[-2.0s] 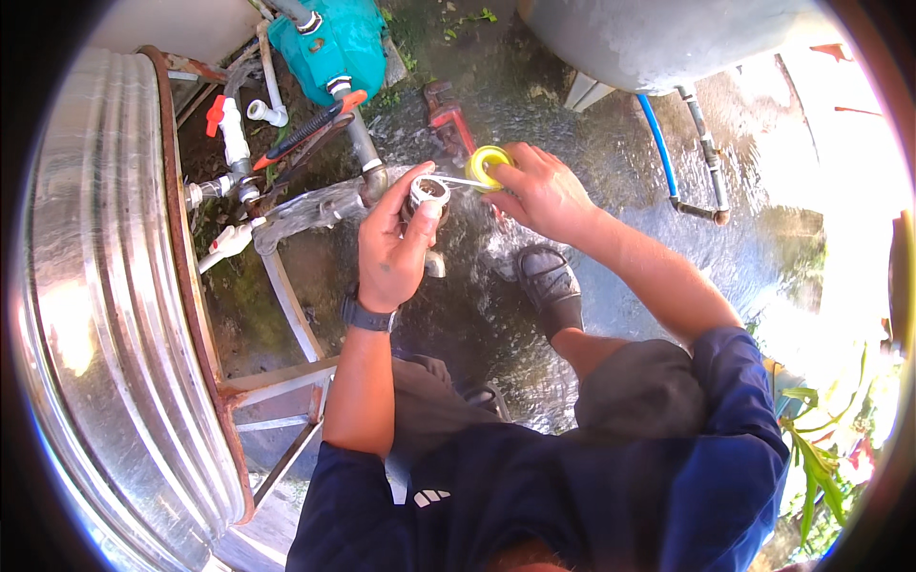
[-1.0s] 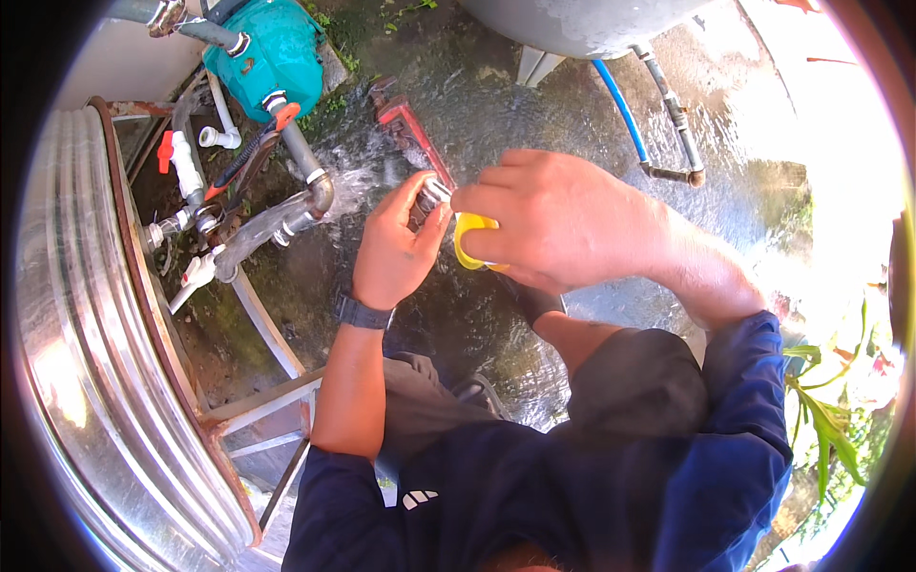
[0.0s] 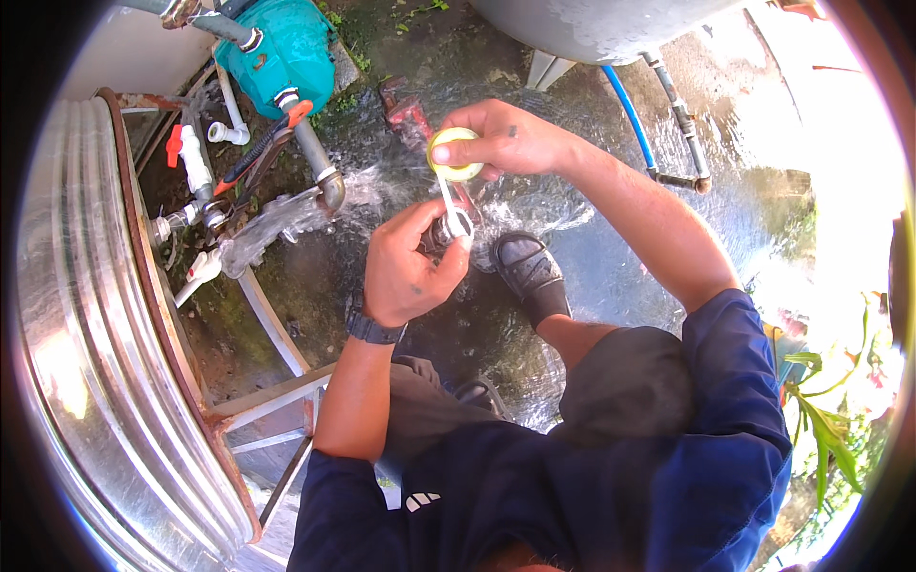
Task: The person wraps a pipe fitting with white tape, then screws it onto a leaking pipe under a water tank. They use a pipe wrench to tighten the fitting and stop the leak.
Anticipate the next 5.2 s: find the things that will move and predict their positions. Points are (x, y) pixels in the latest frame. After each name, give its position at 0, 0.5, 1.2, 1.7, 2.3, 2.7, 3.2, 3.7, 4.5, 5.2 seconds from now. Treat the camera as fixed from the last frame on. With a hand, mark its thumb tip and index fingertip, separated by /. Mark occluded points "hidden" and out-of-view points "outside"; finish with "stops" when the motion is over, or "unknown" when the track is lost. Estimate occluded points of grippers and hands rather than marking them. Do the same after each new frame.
metal pipe fitting: (449, 229) (408, 204) (406, 188) (457, 237) (462, 244) (463, 247) (401, 197) (482, 243) (463, 219) (432, 200)
yellow spool of white tape: (455, 153) (468, 187) (510, 216) (469, 201) (459, 132) (435, 150) (499, 238) (454, 164) (513, 201) (504, 243)
left hand: (458, 238)/(460, 209) (407, 210)/(404, 175) (414, 189)/(409, 167) (470, 232)/(460, 205) (476, 245)/(468, 220) (469, 250)/(464, 220) (412, 203)/(406, 185) (489, 251)/(481, 221) (468, 228)/(456, 200) (443, 208)/(431, 192)
right hand: (432, 155)/(442, 165) (463, 162)/(455, 190) (503, 260)/(502, 221) (479, 259)/(446, 214) (484, 118)/(442, 136) (447, 136)/(450, 165) (500, 259)/(497, 243) (473, 179)/(448, 183) (526, 216)/(493, 218) (503, 255)/(495, 251)

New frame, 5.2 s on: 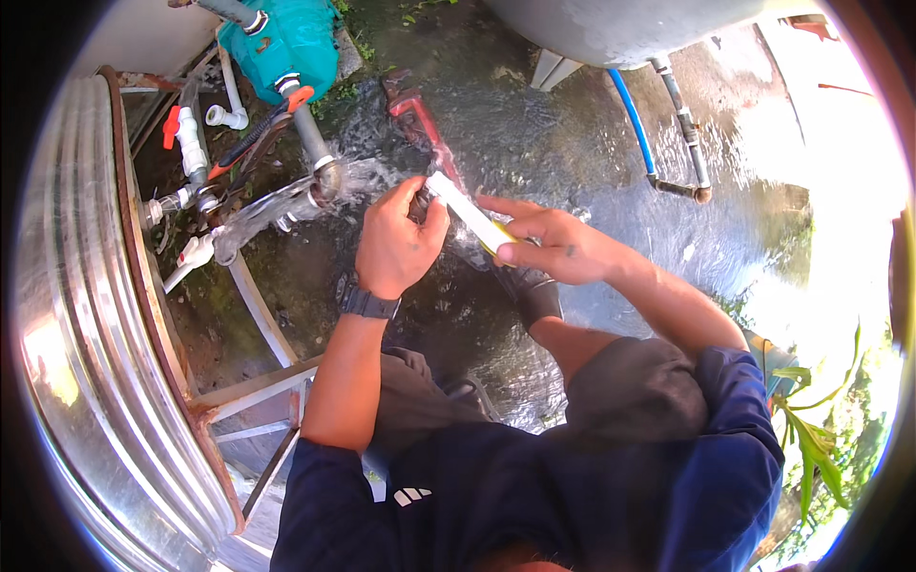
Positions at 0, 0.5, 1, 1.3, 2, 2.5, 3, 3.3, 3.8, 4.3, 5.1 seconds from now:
metal pipe fitting: (429, 194) (476, 220) (475, 229) (478, 235) (478, 273) (466, 273) (446, 254) (456, 269) (422, 272) (334, 276) (312, 264)
yellow spool of white tape: (501, 242) (463, 169) (461, 162) (465, 166) (463, 212) (546, 135) stops
left hand: (440, 203)/(429, 186) (471, 218)/(467, 216) (465, 195)/(468, 223) (473, 200)/(469, 228) (482, 240)/(479, 251) (459, 231)/(473, 254) (420, 204)/(455, 216) (435, 223)/(465, 232) (377, 223)/(416, 215) (335, 282)/(336, 244) (352, 266)/(285, 240)
right hand: (499, 254)/(491, 250) (473, 153)/(472, 193) (474, 160)/(455, 182) (471, 186)/(459, 187) (483, 228)/(477, 211) (550, 154)/(550, 138) (451, 227)/(426, 231) (451, 240)/(432, 247) (430, 246)/(413, 242) (372, 263)/(366, 259) (321, 237)/(299, 233)

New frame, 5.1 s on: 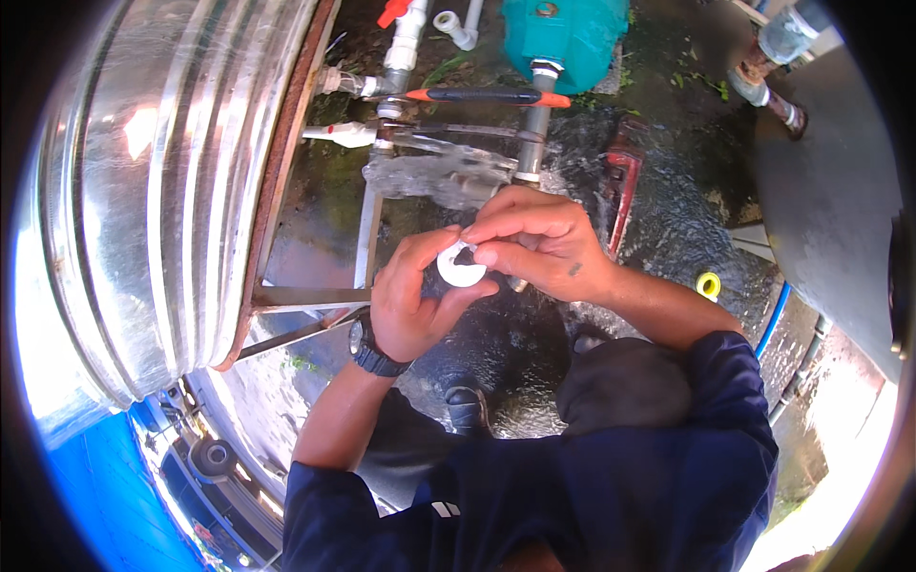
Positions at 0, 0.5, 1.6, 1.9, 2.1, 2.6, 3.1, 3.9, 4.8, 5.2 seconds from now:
metal pipe fitting: (457, 266) (418, 289) (385, 298) (359, 301) (367, 296) (372, 287) (379, 306) (392, 315) (382, 310) (403, 321)
left hand: (487, 291)/(450, 231) (447, 315)/(419, 286) (405, 320)/(380, 279) (395, 315)/(307, 251) (401, 315)/(319, 243) (399, 297)/(318, 233) (387, 334)/(372, 271) (389, 332)/(392, 287) (406, 324)/(369, 299) (416, 338)/(404, 323)
right hand: (484, 259)/(468, 242) (443, 303)/(425, 267) (420, 326)/(389, 253) (409, 370)/(338, 291) (400, 362)/(328, 274) (377, 359)/(354, 253) (406, 288)/(367, 252) (402, 391)/(340, 299) (406, 292)/(397, 273) (400, 294)/(400, 296)

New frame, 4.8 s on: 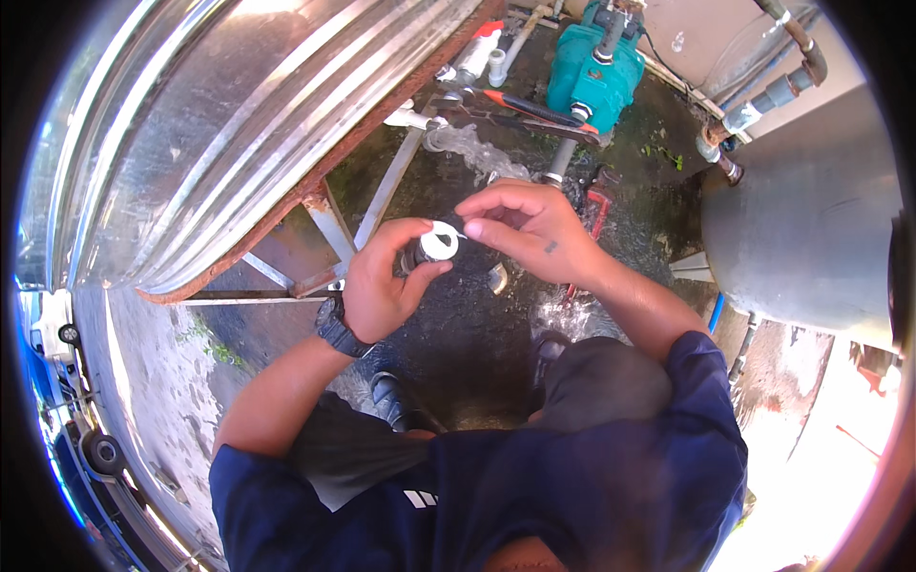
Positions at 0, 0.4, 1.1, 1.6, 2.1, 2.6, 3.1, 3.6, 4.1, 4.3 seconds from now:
metal pipe fitting: (432, 246) (443, 265) (432, 234) (489, 201) (498, 151) (505, 148) (487, 138) (488, 120) (483, 126) (482, 128)
left hand: (447, 268)/(430, 228) (444, 289)/(451, 262) (445, 253)/(421, 188) (476, 189)/(486, 160) (481, 141)/(505, 145) (511, 141)/(530, 143) (473, 131)/(505, 133) (448, 130)/(463, 114) (447, 130)/(463, 117) (456, 135)/(466, 124)
right hand: (472, 227)/(461, 212) (453, 235)/(442, 243) (502, 278)/(484, 225) (513, 216)/(492, 180) (507, 173)/(511, 122) (506, 175)/(495, 132) (486, 150)/(481, 124) (481, 137)/(473, 111) (480, 145)/(470, 117) (477, 146)/(469, 120)

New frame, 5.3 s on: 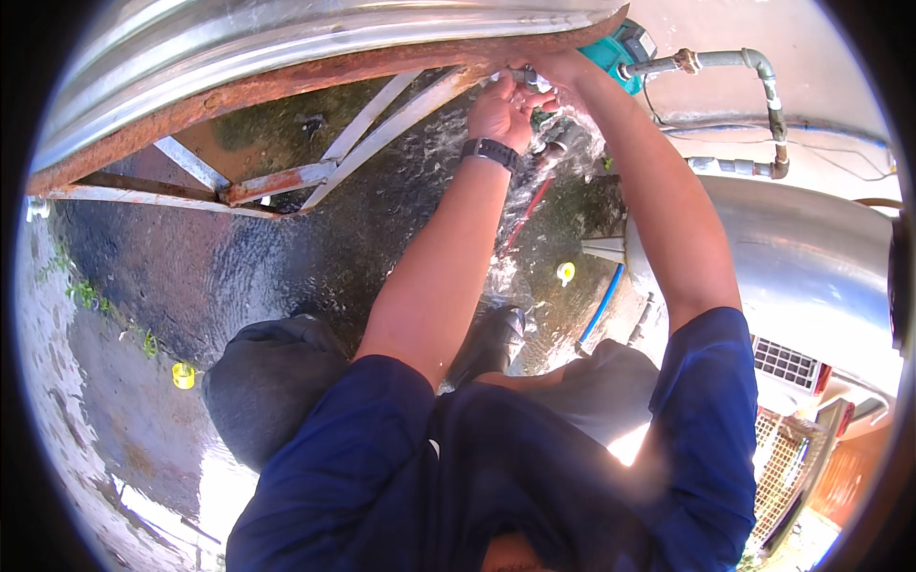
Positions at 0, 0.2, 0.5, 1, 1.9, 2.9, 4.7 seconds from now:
right hand: (507, 62)/(507, 61) (509, 69)/(512, 53) (527, 104)/(525, 62) (542, 89)/(540, 67) (537, 92)/(541, 66) (540, 56)/(535, 66) (534, 60)/(531, 74)

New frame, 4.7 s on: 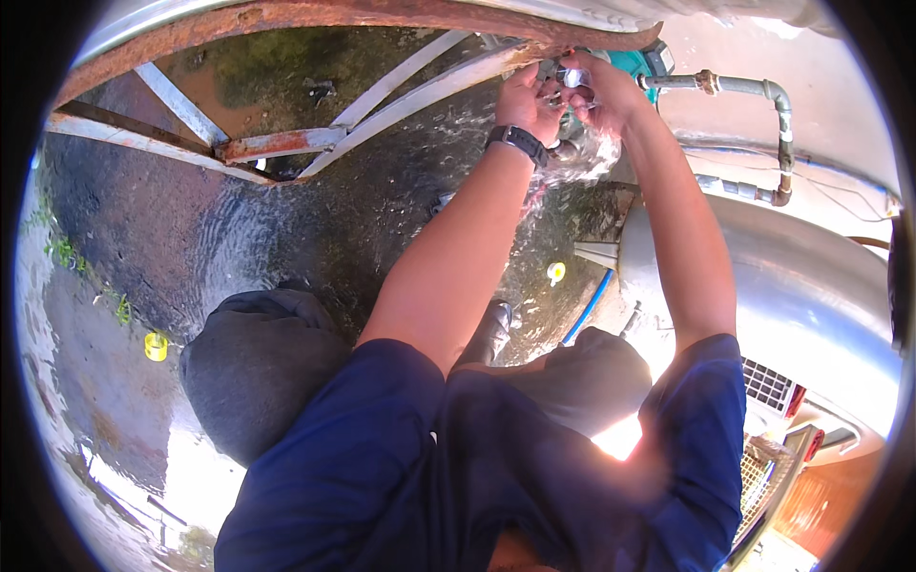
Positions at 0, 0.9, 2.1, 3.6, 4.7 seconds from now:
metal pipe fitting: (563, 77) (565, 69) (556, 68) (542, 68) (540, 67)
left hand: (530, 61)/(540, 65) (533, 61)/(542, 64) (531, 50)/(540, 54) (524, 54)/(511, 70) (516, 58)/(519, 72)
right hand: (563, 56)/(555, 70) (556, 78)/(562, 66) (561, 88)/(568, 57) (567, 103)/(563, 83) (559, 62)/(549, 50)

